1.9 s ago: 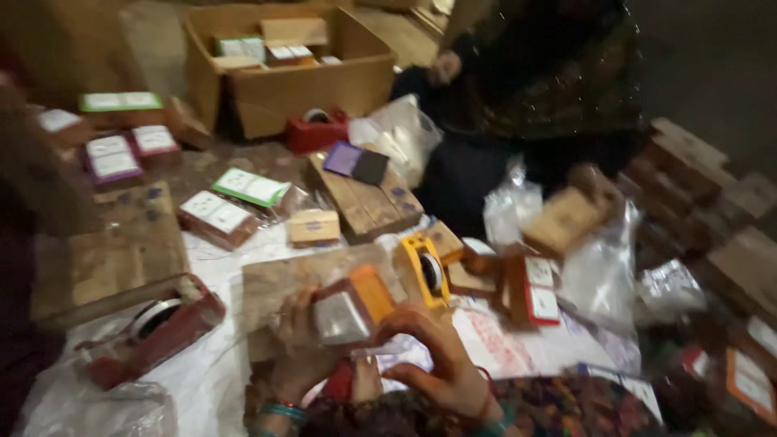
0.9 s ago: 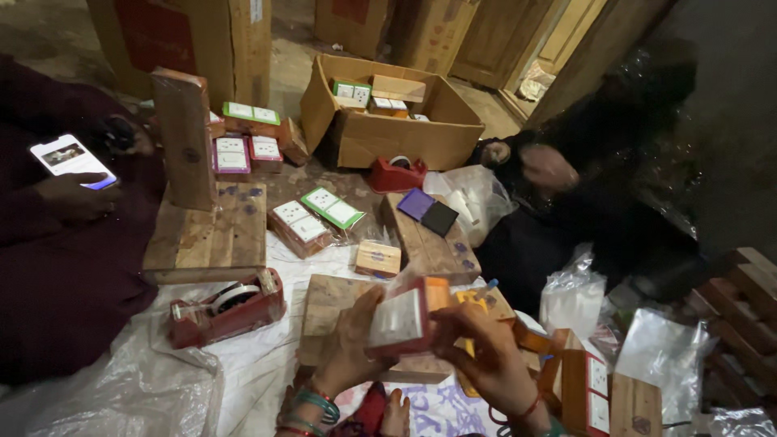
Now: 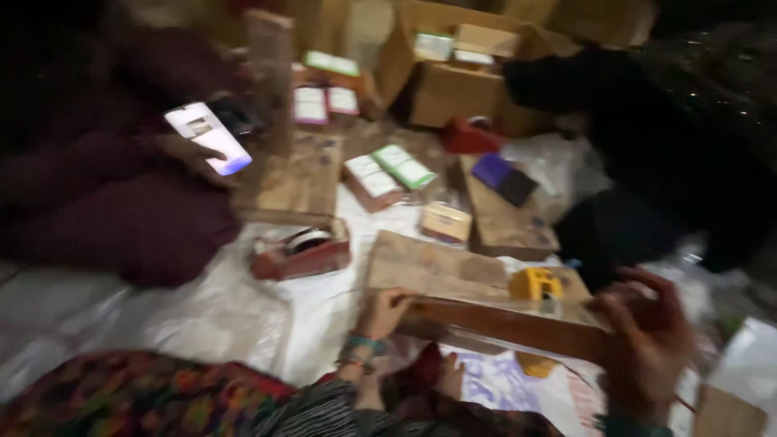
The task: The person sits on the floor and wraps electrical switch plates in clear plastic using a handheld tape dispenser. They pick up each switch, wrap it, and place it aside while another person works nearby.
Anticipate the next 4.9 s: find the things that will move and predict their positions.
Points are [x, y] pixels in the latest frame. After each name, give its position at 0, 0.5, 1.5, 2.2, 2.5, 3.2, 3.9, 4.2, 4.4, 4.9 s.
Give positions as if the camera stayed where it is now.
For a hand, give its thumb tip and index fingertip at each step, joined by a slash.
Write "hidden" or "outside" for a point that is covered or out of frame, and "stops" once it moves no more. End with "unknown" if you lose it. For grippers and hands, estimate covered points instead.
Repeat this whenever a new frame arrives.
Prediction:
long wooden switch box in clear plastic: [504, 330] [490, 285] [478, 296] [497, 294] [506, 300] [515, 306] [492, 322] [518, 339] [531, 333] [534, 335]
left hand: [416, 295]/[421, 290] [395, 234]/[393, 236] [480, 284]/[479, 278] [491, 281]/[495, 281] [497, 287]/[504, 284] [521, 291]/[524, 288] [492, 320]/[499, 305] [516, 336]/[521, 320] [528, 329]/[536, 318] [527, 322]/[528, 322]
right hand: [609, 300]/[625, 279] [611, 273]/[612, 262] [569, 280]/[570, 280] [601, 281]/[599, 278] [611, 285]/[614, 269] [562, 305]/[557, 301] [548, 317]/[547, 309] [554, 338]/[557, 331] [574, 335]/[573, 331] [573, 335]/[580, 326]

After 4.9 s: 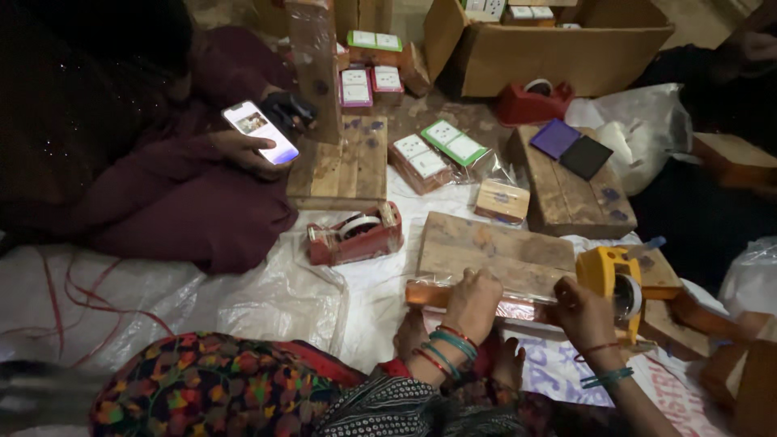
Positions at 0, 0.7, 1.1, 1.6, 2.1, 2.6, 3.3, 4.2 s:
long wooden switch box in clear plastic: [500, 303] [481, 333] [497, 378] [516, 398] [544, 403] [536, 382] [537, 382] [522, 354]
left hand: [486, 290]/[488, 289] [468, 318]/[471, 318] [482, 363]/[486, 357] [507, 398]/[512, 379] [528, 411]/[531, 392] [519, 382]/[530, 367] [519, 387]/[527, 374] [508, 357]/[516, 344]
right hand: [550, 305]/[558, 295] [539, 326]/[546, 321] [563, 364]/[567, 365] [577, 376]/[593, 376] [683, 406]/[699, 409] [688, 401]/[695, 406] [722, 396]/[699, 403] [659, 396]/[664, 393]

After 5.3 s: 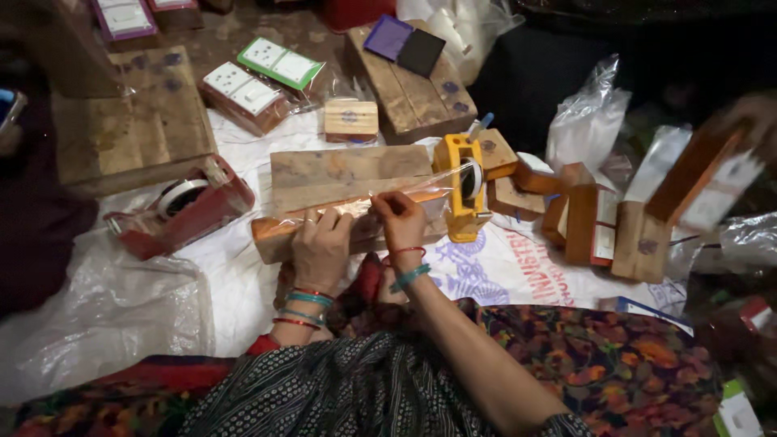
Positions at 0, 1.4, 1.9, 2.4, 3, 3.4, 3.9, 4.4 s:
long wooden switch box in clear plastic: [350, 222] [367, 209] [385, 206] [392, 202] [405, 204] [407, 209] [400, 206] [410, 192]
left hand: [346, 225]/[347, 221] [294, 198]/[296, 190] [327, 213]/[330, 209] [362, 214]/[368, 201] [362, 209]/[363, 205] [361, 221]/[364, 216] [350, 230]/[355, 215] [353, 218]/[357, 209]
right hand: [374, 197]/[376, 198] [382, 201]/[377, 181] [428, 198]/[426, 176] [420, 188]/[415, 174] [438, 186]/[429, 172] [433, 204]/[431, 175] [444, 189]/[451, 151] [485, 184]/[482, 184]

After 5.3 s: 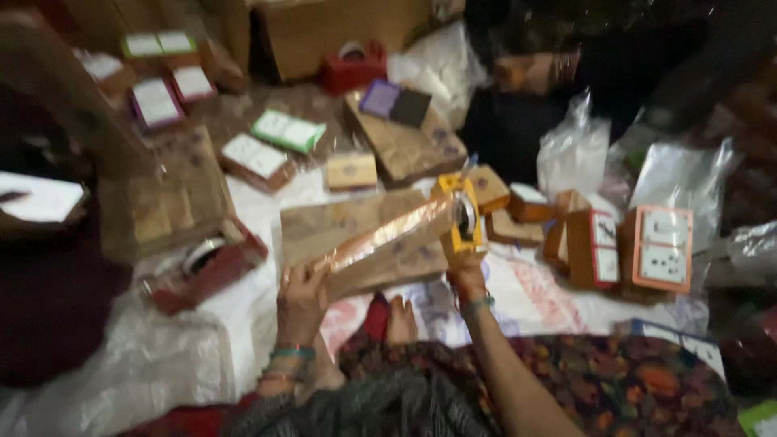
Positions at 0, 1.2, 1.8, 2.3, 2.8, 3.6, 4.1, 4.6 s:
long wooden switch box in clear plastic: [379, 246] [389, 250] [364, 270] [370, 261] [370, 263] [394, 248] [392, 254] [390, 255]
left hand: [324, 278]/[329, 268] [347, 291]/[337, 259] [300, 303]/[291, 278] [329, 288]/[321, 261] [322, 291]/[311, 266] [361, 279]/[345, 258] [363, 281]/[341, 245] [357, 288]/[361, 267]
right hand: [446, 263]/[454, 255] [354, 290]/[375, 280] [360, 306]/[367, 282] [496, 228]/[505, 231] [476, 232]/[473, 230] [483, 258]/[479, 268] [388, 258]/[387, 258] [369, 276]/[385, 270]

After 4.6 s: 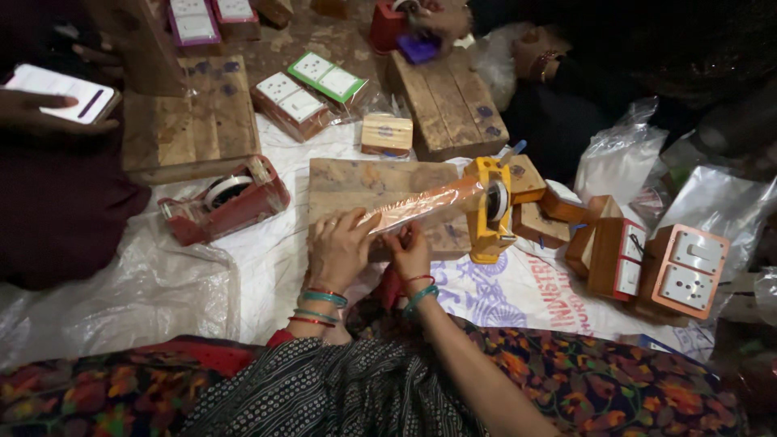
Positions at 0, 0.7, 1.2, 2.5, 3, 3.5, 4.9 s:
long wooden switch box in clear plastic: [407, 212] [363, 230] [333, 234] [336, 236] [337, 235] [333, 236] [419, 163]
left hand: [370, 237]/[378, 218] [292, 232]/[296, 212] [385, 235]/[390, 207] [397, 233]/[395, 183] [391, 234]/[410, 216] [397, 252]/[414, 212] [423, 153]/[392, 96]
right hand: [381, 229]/[398, 227] [460, 211]/[465, 210] [491, 215]/[491, 213] [476, 224]/[478, 227] [414, 227]/[432, 226] [406, 231]/[434, 237] [510, 157]/[525, 115]

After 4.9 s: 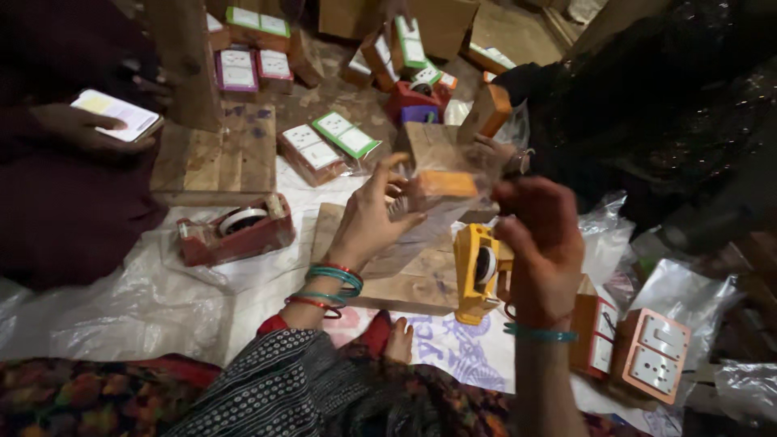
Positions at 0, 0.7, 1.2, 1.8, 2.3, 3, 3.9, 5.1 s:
long wooden switch box in clear plastic: [419, 221] [423, 231] [438, 227] [439, 237] [444, 242] [424, 216] [423, 221] [416, 236]
left hand: [423, 213]/[403, 161] [416, 211]/[433, 170] [455, 230]/[446, 185] [444, 223]/[447, 199] [462, 225]/[452, 213] [428, 238]/[405, 154] [422, 234]/[422, 187] [428, 195]/[432, 187]
right hand: [500, 227]/[515, 193] [437, 222]/[439, 181] [450, 222]/[446, 179] [447, 220]/[443, 191] [453, 213]/[452, 194] [468, 214]/[495, 172] [443, 224]/[445, 193] [451, 191]/[446, 185]

